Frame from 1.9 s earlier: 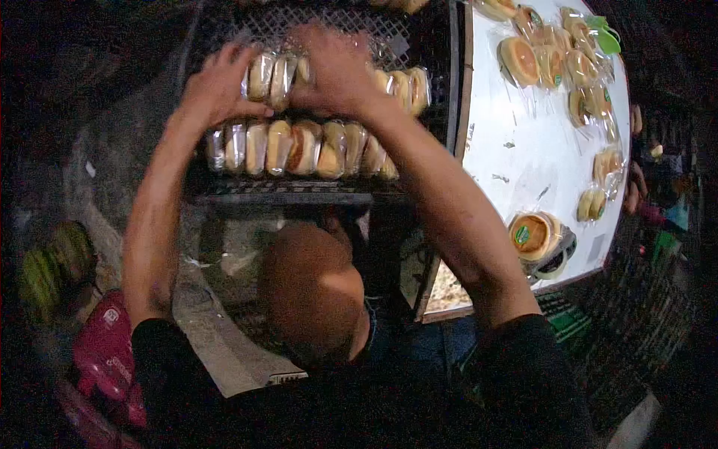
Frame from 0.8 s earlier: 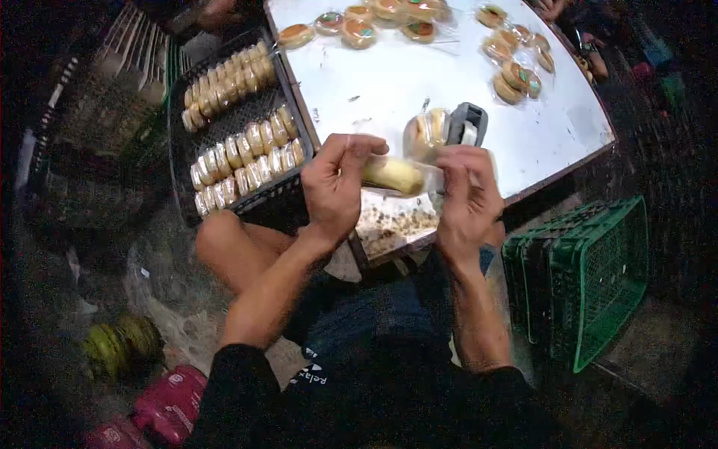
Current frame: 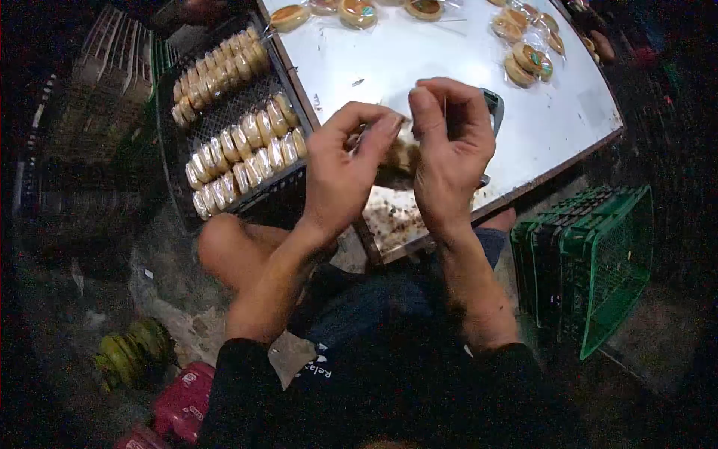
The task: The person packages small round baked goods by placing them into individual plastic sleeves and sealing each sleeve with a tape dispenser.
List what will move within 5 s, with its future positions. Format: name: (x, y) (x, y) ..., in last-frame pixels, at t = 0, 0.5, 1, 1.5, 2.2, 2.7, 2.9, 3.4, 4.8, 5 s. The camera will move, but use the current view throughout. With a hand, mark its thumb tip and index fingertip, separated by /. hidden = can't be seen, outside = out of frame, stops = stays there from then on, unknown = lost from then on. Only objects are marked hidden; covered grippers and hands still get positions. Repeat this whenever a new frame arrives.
round bun in clear sleeve: (393, 159) (361, 150) (358, 140) (420, 166) (403, 186) (408, 122) stops
round bun in clear sleeve: (358, 12) (358, 12) (358, 12) (358, 12) (358, 12) (358, 12) (354, 11) (315, 100) (374, 173) (376, 166)
left hand: (392, 119)/(391, 122) (338, 99)/(334, 95) (348, 127)/(338, 131) (417, 133)/(407, 129) (399, 141)/(390, 135) (386, 84)/(370, 84) (329, 73)/(326, 74) (284, 71)/(277, 71) (365, 127)/(347, 102) (360, 126)/(350, 117)
right hand: (421, 98)/(428, 89) (354, 124)/(356, 104) (362, 120)/(363, 123) (482, 153)/(481, 162) (410, 168)/(405, 160) (403, 38)/(414, 32) (353, 16)/outside (343, 66)/(352, 55) (378, 145)/(383, 127) (375, 125)/(380, 119)

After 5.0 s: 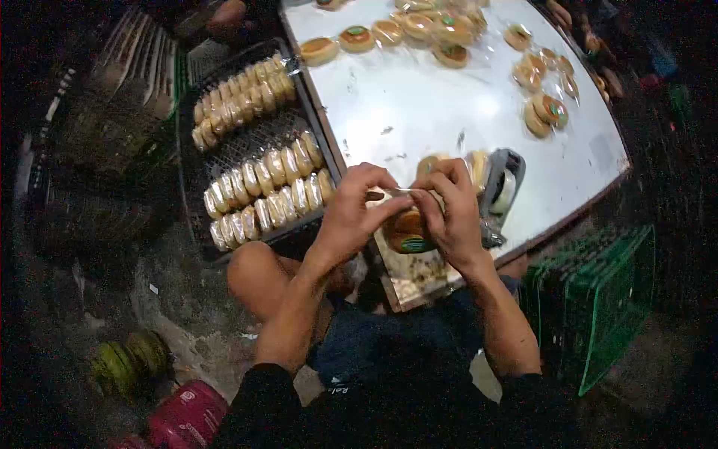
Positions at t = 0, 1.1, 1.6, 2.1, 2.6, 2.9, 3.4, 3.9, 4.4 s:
round bun in clear sleeve: (409, 228) (397, 216) (434, 236) (410, 176) stops
round bun in clear sleeve: hidden hidden hidden hidden (316, 128) (357, 185) (430, 268) (425, 264) (403, 247)
left hand: (401, 193)/(392, 182) (388, 194)/(376, 192) (432, 201)/(417, 187) (427, 162)/(400, 148) (329, 130)/(307, 116) (316, 141)/(323, 139) (416, 212)/(410, 202) (427, 232)/(427, 229) (402, 230)/(388, 193)
right hand: (416, 194)/(421, 187) (469, 253)/(460, 256) (444, 229)/(440, 211) (486, 57)/(491, 63) (348, 72)/(338, 53) (372, 180)/(375, 161) (490, 230)/(484, 220) (444, 270)/(457, 237) (420, 237)/(423, 228)

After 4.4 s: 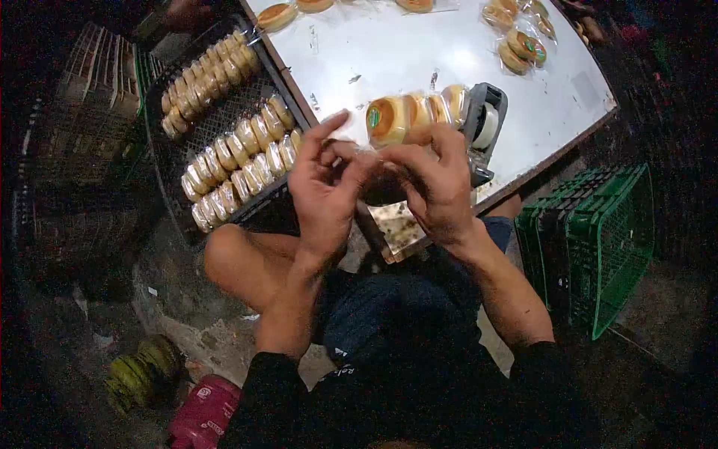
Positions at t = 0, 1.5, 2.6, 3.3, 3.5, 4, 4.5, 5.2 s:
round bun in clear sleeve: (381, 183) (373, 145) (371, 119) stops
round bun in clear sleeve: (314, 3) (314, 3) (358, 100) (413, 166) (408, 181) (383, 174) (375, 186) (403, 169)
left hand: (372, 156)/(352, 121) (355, 102)/(347, 93) (299, 85)/(302, 80) (390, 141)/(379, 123) (372, 125)/(379, 137) (361, 129)/(362, 129) (347, 134)/(316, 106) (407, 154)/(398, 123)
right hand: (396, 165)/(397, 153) (388, 132)/(388, 122) (329, 64)/(347, 15) (458, 132)/(453, 130) (479, 136)/(465, 135) (412, 140)/(429, 123) (373, 153)/(367, 122) (433, 164)/(429, 138)

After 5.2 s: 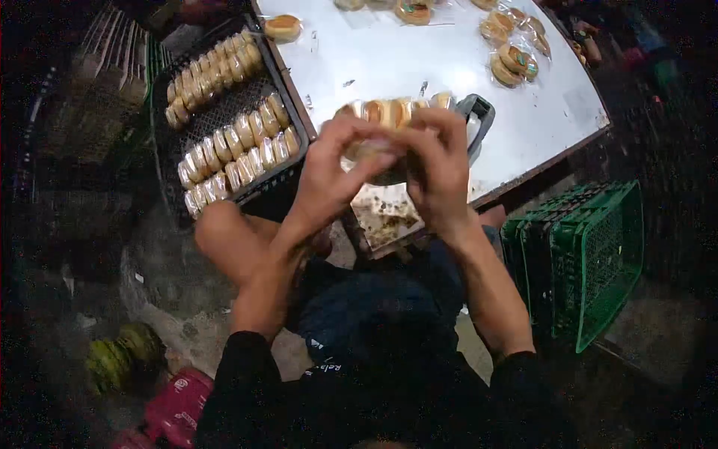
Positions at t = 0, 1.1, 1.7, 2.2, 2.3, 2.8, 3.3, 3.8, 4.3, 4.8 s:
round bun in clear sleeve: (379, 161) (354, 175) (360, 172) (348, 160) (339, 152) (314, 105) (287, 109) hidden hidden hidden
round bun in clear sleeve: (282, 28) (282, 28) (282, 28) (282, 28) (282, 28) (282, 28) (289, 26) (343, 138) (405, 157) (349, 144)
left hand: (380, 142)/(373, 114) (350, 151)/(335, 117) (359, 148)/(336, 116) (353, 133)/(330, 107) (339, 114)/(325, 95) (314, 96)/(301, 98) (248, 92)/(247, 96) (290, 91)/(306, 98) (395, 112)/(394, 120) (340, 105)/(328, 85)
right hand: (405, 154)/(398, 127) (486, 150)/(485, 158) (379, 155)/(393, 122) (368, 148)/(374, 125) (362, 139)/(369, 121) (304, 46)/(318, 29) (291, 21)/(304, 11) (390, 80)/(387, 83) (434, 113)/(453, 105) (355, 136)/(360, 116)

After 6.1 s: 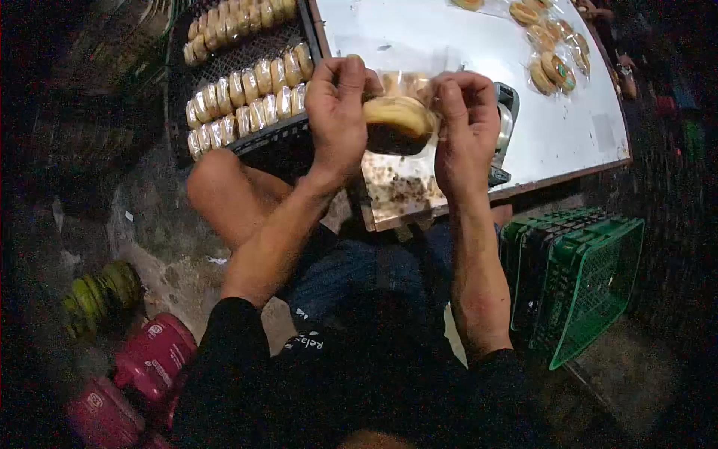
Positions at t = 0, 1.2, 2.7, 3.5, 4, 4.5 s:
round bun in clear sleeve: (396, 125) (345, 90) (405, 116) (412, 150) (372, 91) (362, 80)
left hand: (356, 61)/(362, 69) (346, 55)/(342, 53) (393, 73)/(379, 72) (414, 109)/(398, 98) (402, 95)/(358, 69) (314, 31)/(281, 22)
right hand: (446, 79)/(445, 75) (353, 88)/(360, 69) (512, 145)/(513, 152) (421, 125)/(414, 118) (448, 44)/(442, 49) outside

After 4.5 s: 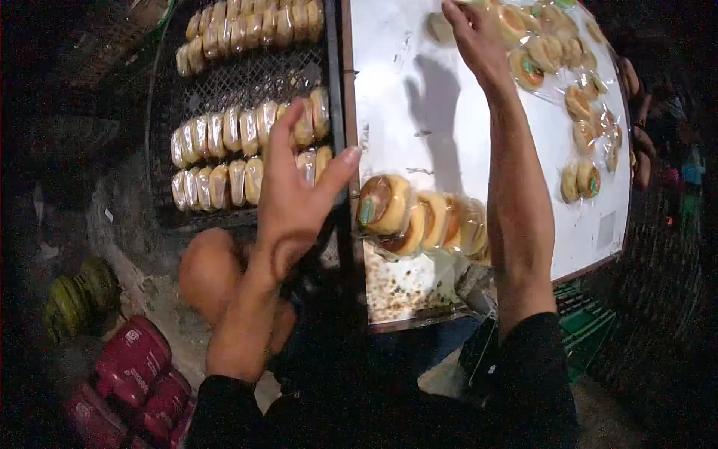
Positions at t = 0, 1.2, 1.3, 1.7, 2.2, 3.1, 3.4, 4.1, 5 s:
round bun in clear sleeve: (448, 221) (448, 221) (448, 221) (448, 221) (448, 221) (448, 221) (448, 221) (448, 221) (234, 69)
round bun in clear sleeve: (431, 220) (431, 220) (431, 220) (431, 220) (431, 220) (431, 220) (431, 220) (431, 220) (219, 78)
round bun in clear sleeve: (408, 226) (408, 226) (408, 226) (408, 226) (408, 226) (408, 226) (408, 226) (408, 226) (205, 83)
round bun in clear sleeve: (384, 204) (384, 204) (384, 204) (384, 204) (384, 204) (384, 204) (384, 204) hidden (197, 83)
round bun in clear sleeve: (447, 27) (450, 367) (451, 365) (417, 347) (422, 343) (458, 329) (427, 343) (379, 203) (180, 88)
left hand: (350, 153)/(301, 104) (479, 348)/(473, 316) (475, 337)/(473, 323) (433, 314)/(434, 295) (432, 318)/(416, 314) (461, 297)/(452, 289) (436, 324)/(428, 316) (401, 255)/(419, 197) (203, 94)/(181, 59)
right hand: (447, 7)/(447, 5) (507, 356)/(505, 342) (517, 344)/(520, 330) (433, 332)/(454, 314) (456, 316)/(468, 310) (451, 327)/(450, 327) (444, 329)/(453, 302) (456, 248)/(461, 216) (225, 79)/(221, 44)

